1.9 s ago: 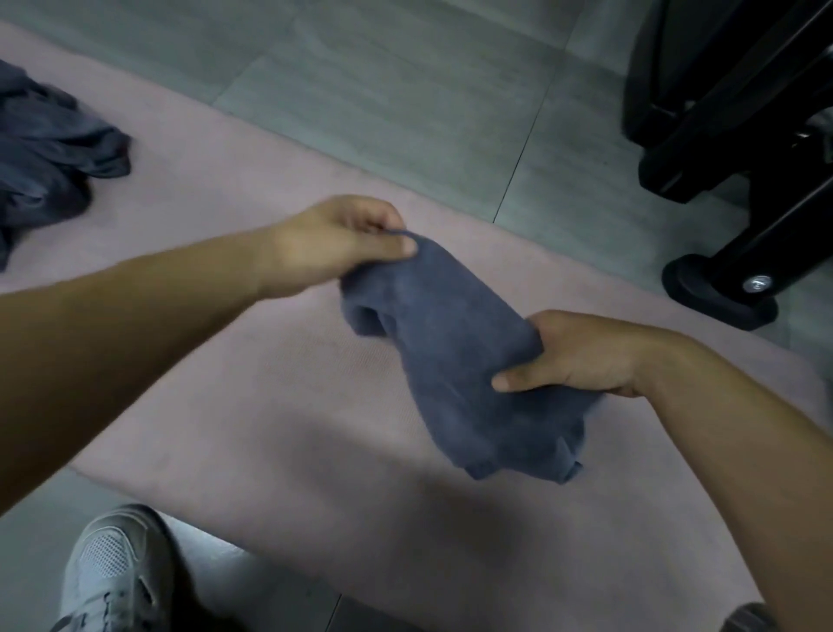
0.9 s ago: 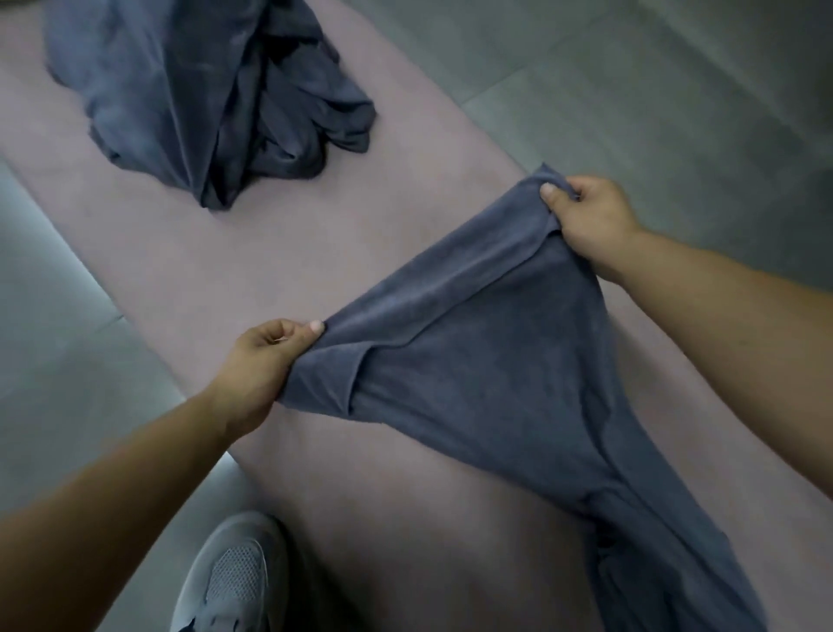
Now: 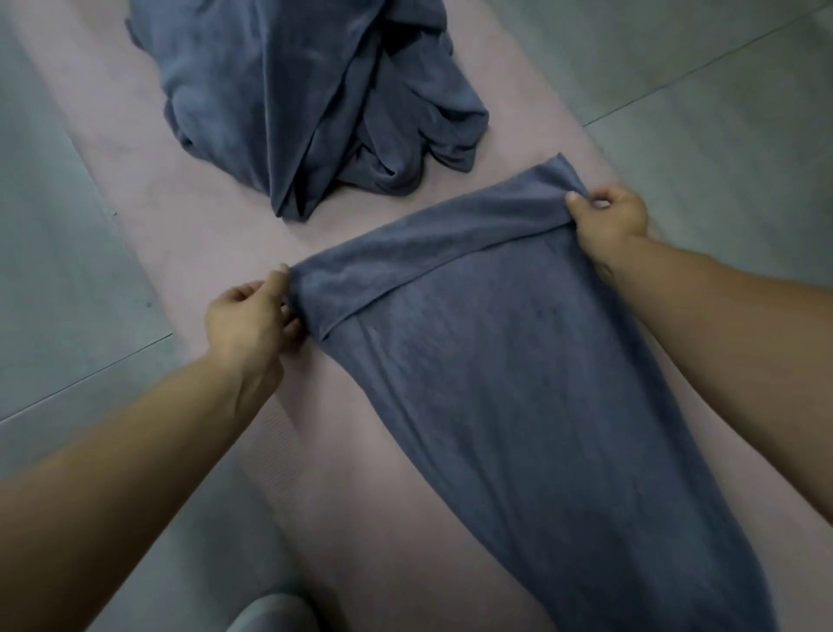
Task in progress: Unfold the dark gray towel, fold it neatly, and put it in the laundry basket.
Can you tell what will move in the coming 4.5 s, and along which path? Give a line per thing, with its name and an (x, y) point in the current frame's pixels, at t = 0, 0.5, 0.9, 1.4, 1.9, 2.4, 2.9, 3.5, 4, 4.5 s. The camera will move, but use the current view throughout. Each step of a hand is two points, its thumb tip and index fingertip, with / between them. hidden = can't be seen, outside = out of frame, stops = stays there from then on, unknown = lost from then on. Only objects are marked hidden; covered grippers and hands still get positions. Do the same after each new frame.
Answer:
dark gray towel: (534, 417) (536, 421) (573, 469) (613, 536) (689, 600) outside outside outside outside outside
left hand: (283, 265)/(282, 285) (353, 343)/(291, 327) (535, 467)/(540, 405) (814, 597)/(815, 559) (815, 558)/(804, 543) outside outside outside outside outside
right hand: (570, 192)/(579, 200) (561, 244)/(585, 215) (668, 425)/(679, 440) (819, 617)/(813, 611) outside outside outside outside outside outside

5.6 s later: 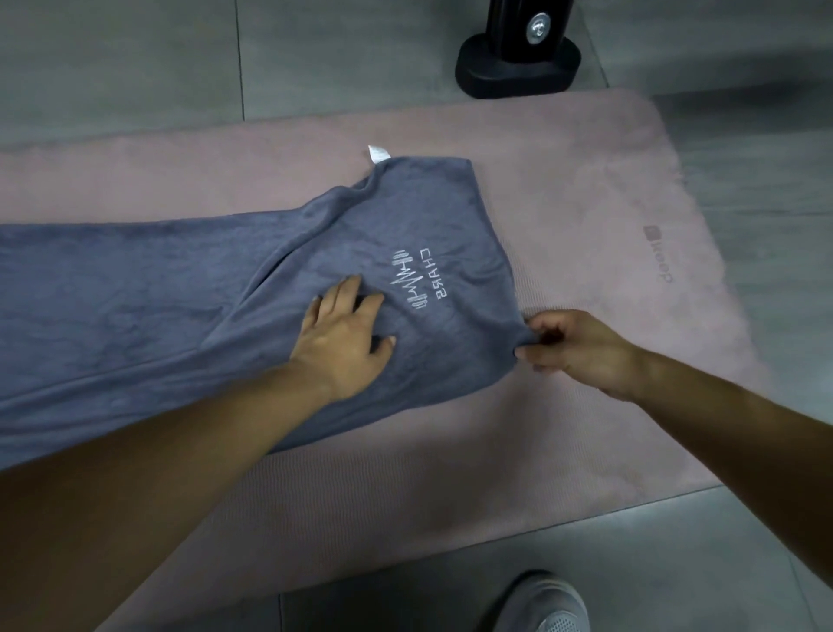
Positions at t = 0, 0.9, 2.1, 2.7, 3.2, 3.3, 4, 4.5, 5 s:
dark gray towel: (176, 319) (190, 333) (177, 347) (173, 345) (177, 344) (182, 348) (167, 338) (140, 337) (55, 353)
left hand: (392, 334)/(377, 288) (394, 361)/(376, 300) (192, 186)/(184, 185) (215, 187)/(205, 189) (219, 184)/(207, 192) (218, 185)/(200, 195) (116, 215)/(94, 225) (61, 193)/(47, 202) outside
right hand: (519, 352)/(515, 346) (533, 346)/(545, 346) (412, 173)/(416, 160) (421, 146)/(431, 146) (449, 154)/(443, 142) (452, 152)/(439, 142) (264, 238)/(273, 198) (245, 231)/(266, 193) outside/(13, 216)

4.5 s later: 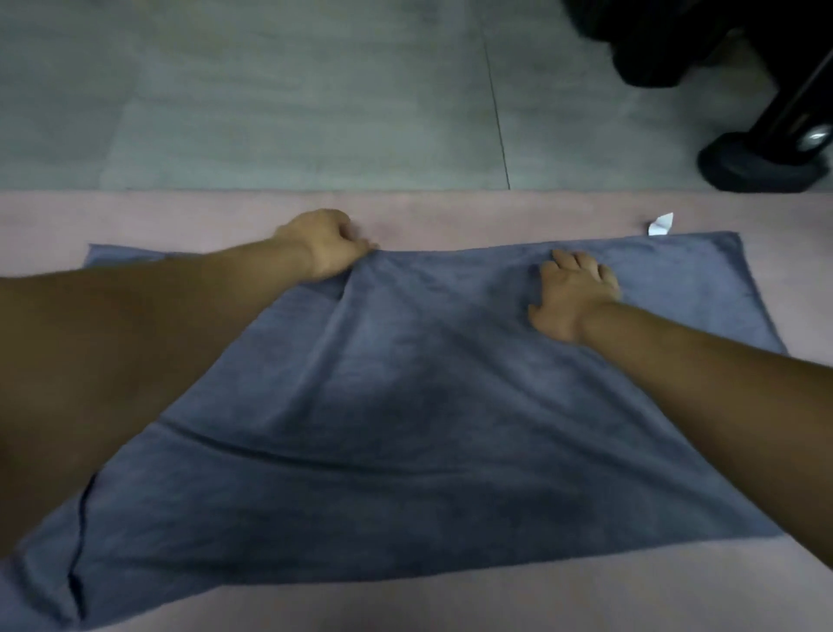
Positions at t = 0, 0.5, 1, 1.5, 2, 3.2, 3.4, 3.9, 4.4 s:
dark gray towel: (410, 391) (358, 402) (355, 404) (304, 431) (259, 435) (331, 420) (345, 429) (332, 446) (353, 436)
left hand: (371, 244)/(350, 250) (269, 278)/(258, 274) (175, 247)/(160, 228) (66, 339)/(47, 347) (9, 334)/outside (38, 554)/(29, 542) (4, 585)/outside (2, 606)/outside outside
right hand: (532, 300)/(543, 263) (331, 285)/(334, 263) (321, 282)/(331, 252) (149, 268)/(171, 246) (127, 246)/(118, 244) (276, 595)/(285, 578) (268, 577)/(275, 576) (268, 615)/(276, 593) (365, 618)/(364, 607)

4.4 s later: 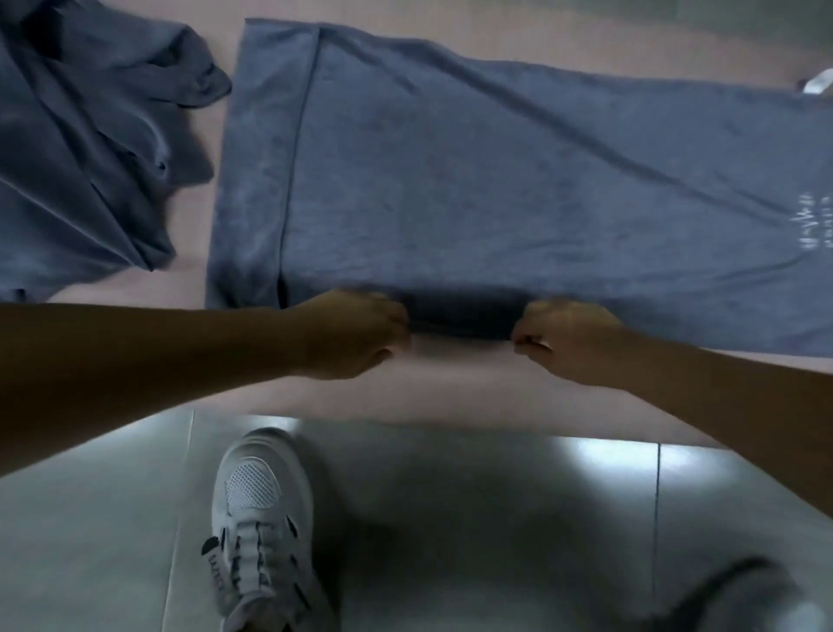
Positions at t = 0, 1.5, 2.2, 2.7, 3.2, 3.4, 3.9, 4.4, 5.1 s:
dark gray towel: (553, 195) (608, 218) (624, 226) (661, 223) (498, 223) (435, 216) (406, 182) (514, 168) (741, 209)
left hand: (391, 352)/(399, 348) (545, 340)/(533, 335) (677, 363)/(648, 354) (538, 245)/(521, 224) (239, 267)/(221, 261) (231, 283)/(206, 273) (230, 278)/(211, 287) (378, 213)/(370, 208) outside
right hand: (519, 347)/(515, 343) (563, 342)/(565, 338) (743, 362)/(745, 357) (661, 295)/(642, 273) (348, 119)/(350, 107) (275, 59)/(284, 61) (240, 26)/(258, 19) outside outside

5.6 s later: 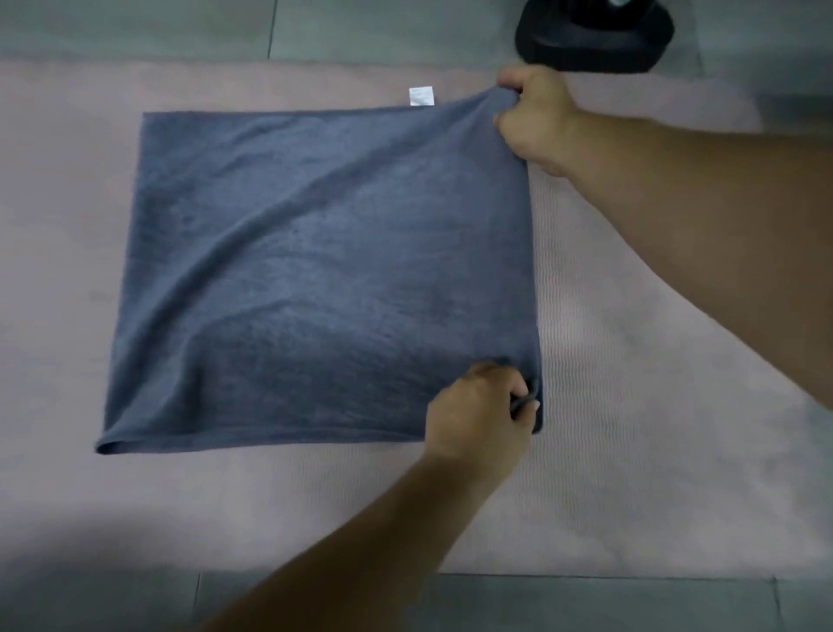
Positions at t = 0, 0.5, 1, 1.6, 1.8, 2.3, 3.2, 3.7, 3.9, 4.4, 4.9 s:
dark gray towel: (332, 274) (339, 270) (341, 279) (325, 263) (324, 262) (339, 289) (284, 274) (193, 259) (202, 262) (298, 258) (313, 245)
left hand: (534, 394)/(521, 395) (561, 401)/(540, 401) (287, 430)/(288, 406) (271, 433)/(275, 431) (266, 434)/(276, 434) (133, 380)/(109, 369) (63, 365)/(47, 373) outside (14, 391)/(0, 400) (316, 411)/(315, 409) (389, 413)/(378, 397)
right hand: (503, 117)/(493, 98) (506, 140)/(496, 115) (313, 237)/(317, 233) (344, 450)/(354, 430) (342, 439)/(354, 435) (230, 213)/(236, 207) (107, 99)/(111, 71) outside/(6, 41) (72, 11)/(75, 14) (392, 106)/(363, 95) (397, 95)/(387, 85)

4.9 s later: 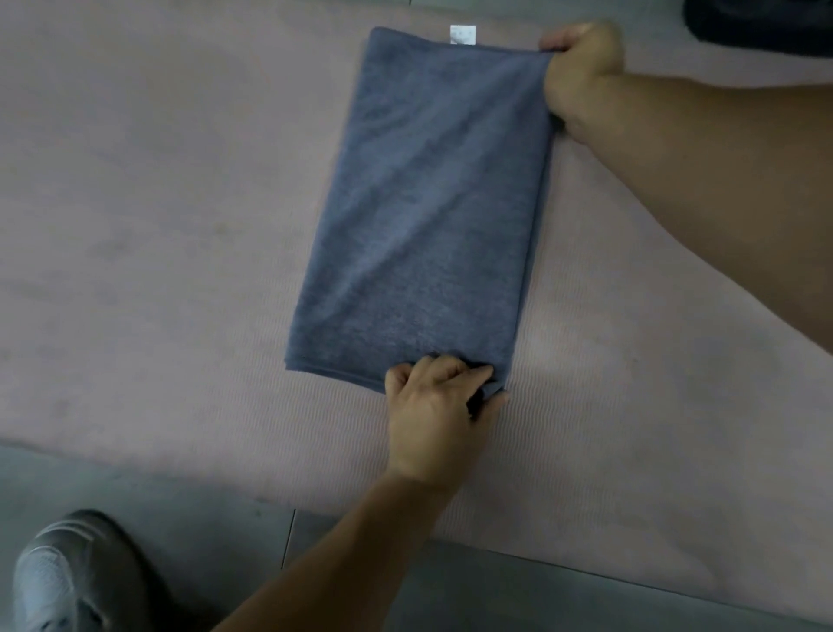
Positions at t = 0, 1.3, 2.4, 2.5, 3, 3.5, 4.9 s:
dark gray towel: (429, 208) (406, 239) (449, 241) (450, 236) (441, 234) (450, 266) (447, 252)
left hand: (501, 391)/(486, 374) (314, 278)/(309, 291) (343, 164)/(322, 178) (299, 144)/(283, 157) (275, 212)/(271, 231) (353, 161)/(361, 141) (423, 221)/(425, 184)
right hand: (553, 56)/(540, 44) (515, 217)/(518, 225) (612, 204)/(607, 213) (620, 190)/(622, 197) (614, 261)/(617, 264) (559, 186)/(569, 165) (476, 253)/(487, 209)

